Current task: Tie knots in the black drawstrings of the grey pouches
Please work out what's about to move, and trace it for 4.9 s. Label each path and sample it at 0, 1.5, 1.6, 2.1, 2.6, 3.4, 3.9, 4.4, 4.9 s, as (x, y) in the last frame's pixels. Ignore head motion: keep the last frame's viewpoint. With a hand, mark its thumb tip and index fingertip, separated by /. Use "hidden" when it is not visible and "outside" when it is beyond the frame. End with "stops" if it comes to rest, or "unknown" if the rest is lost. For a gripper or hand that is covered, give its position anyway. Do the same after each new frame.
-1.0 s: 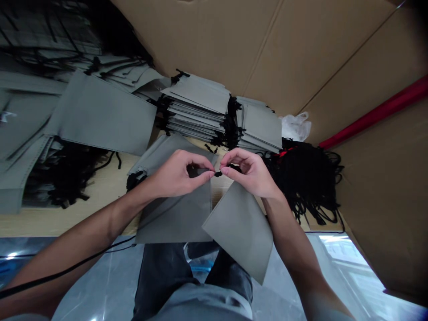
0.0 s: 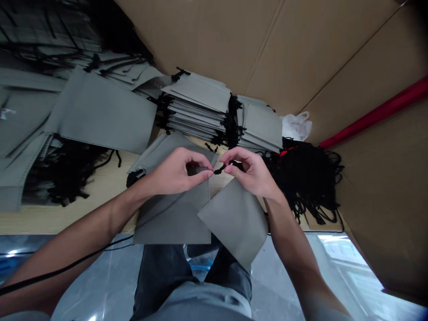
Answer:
grey drawstring pouch: (175, 210) (170, 208) (171, 207) (169, 207) (167, 204) (168, 205) (170, 206) (170, 209) (170, 212)
grey drawstring pouch: (235, 218) (230, 220) (229, 218) (222, 218) (218, 217) (220, 212) (219, 206) (221, 209) (222, 216)
left hand: (213, 175)/(212, 176) (216, 175)/(217, 163) (214, 172)/(217, 163) (212, 169)/(214, 164) (210, 167)/(213, 164) (212, 168)/(213, 164) (215, 163)/(213, 163) (210, 164)/(214, 165) (210, 169)/(212, 171)
right hand: (222, 170)/(222, 162) (217, 170)/(218, 164) (217, 170)/(219, 162) (226, 166)/(227, 160) (223, 173)/(231, 165) (220, 170)/(223, 165) (216, 166)/(218, 168) stops

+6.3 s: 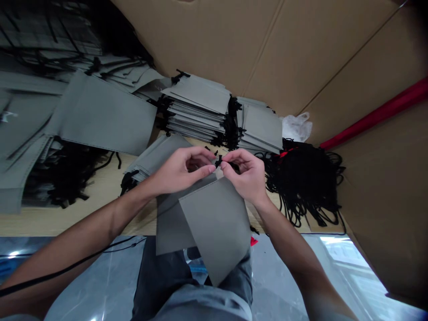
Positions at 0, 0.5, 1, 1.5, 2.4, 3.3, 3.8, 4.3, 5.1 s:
grey drawstring pouch: (175, 218) (175, 216) (175, 214) (173, 231) (166, 209) (171, 207) (171, 201) (175, 200) (170, 213)
grey drawstring pouch: (217, 225) (238, 224) (237, 225) (248, 237) (212, 215) (213, 266) (216, 252) (206, 253) (240, 187)
left hand: (218, 169)/(217, 166) (218, 179)/(214, 182) (216, 181)/(211, 185) (213, 184)/(208, 191) (216, 167)/(215, 158) (209, 166)/(208, 165) (208, 162)/(206, 161) (209, 162)/(205, 160) (210, 159)/(205, 160)
right hand: (223, 164)/(224, 162) (216, 183)/(216, 174) (217, 181)/(216, 177) (218, 182)/(219, 176) (224, 165)/(230, 157) (219, 222)/(228, 208) (230, 249)/(228, 254) (216, 265)/(212, 258) (232, 158)/(230, 164)

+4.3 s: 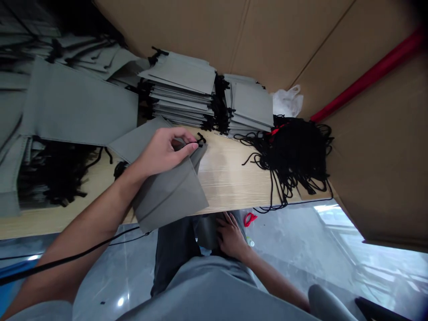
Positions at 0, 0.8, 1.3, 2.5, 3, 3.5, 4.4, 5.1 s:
grey drawstring pouch: (171, 187) (167, 199) (172, 195) (174, 192) (174, 193) (173, 193) (172, 194) (174, 202)
grey drawstring pouch: (209, 232) (232, 168) (236, 174) (233, 181) (229, 183) (229, 183) (231, 186) (238, 191)
left hand: (199, 147)/(196, 146) (200, 144)/(195, 146) (198, 138)/(193, 145) (200, 142)/(197, 140) (201, 142)/(197, 140) (202, 143)/(199, 141) (202, 154)/(201, 162) (206, 160)/(204, 165)
right hand: (219, 240)/(215, 235) (222, 141)/(220, 147) (220, 151)/(214, 148) (209, 149)/(209, 146) (208, 147)/(209, 148) (208, 149)/(209, 148) (205, 155)/(203, 151) (207, 156)/(208, 152)

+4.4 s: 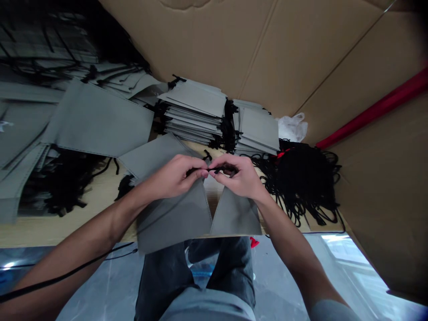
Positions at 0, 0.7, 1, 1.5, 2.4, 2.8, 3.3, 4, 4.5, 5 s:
grey drawstring pouch: (174, 212) (175, 223) (188, 206) (198, 219) (220, 116) (177, 148) (175, 162) (175, 162) (176, 163) (178, 162)
grey drawstring pouch: (236, 209) (245, 216) (247, 214) (246, 210) (256, 199) (230, 216) (220, 222) (221, 208) (217, 214) (217, 216)
small stack of grey pouches: (154, 158) (154, 158) (154, 158) (156, 164) (175, 167) (175, 183) (171, 175) (172, 175) (174, 176) (176, 176)
left hand: (209, 173)/(206, 180) (213, 180)/(209, 184) (202, 178)/(210, 159) (207, 172)/(202, 168) (182, 195)/(182, 166) (176, 190)/(162, 164) (169, 188)/(145, 152) (163, 186)/(147, 156) (151, 174)/(145, 156) (159, 178)/(146, 154)
right hand: (212, 174)/(209, 169) (214, 176)/(215, 171) (220, 165)/(222, 162) (218, 188)/(217, 186) (242, 145)/(244, 149) (202, 168)/(208, 172) (199, 170)/(207, 180) (207, 163)/(208, 163) (204, 168)/(206, 155) (206, 163)/(204, 157)

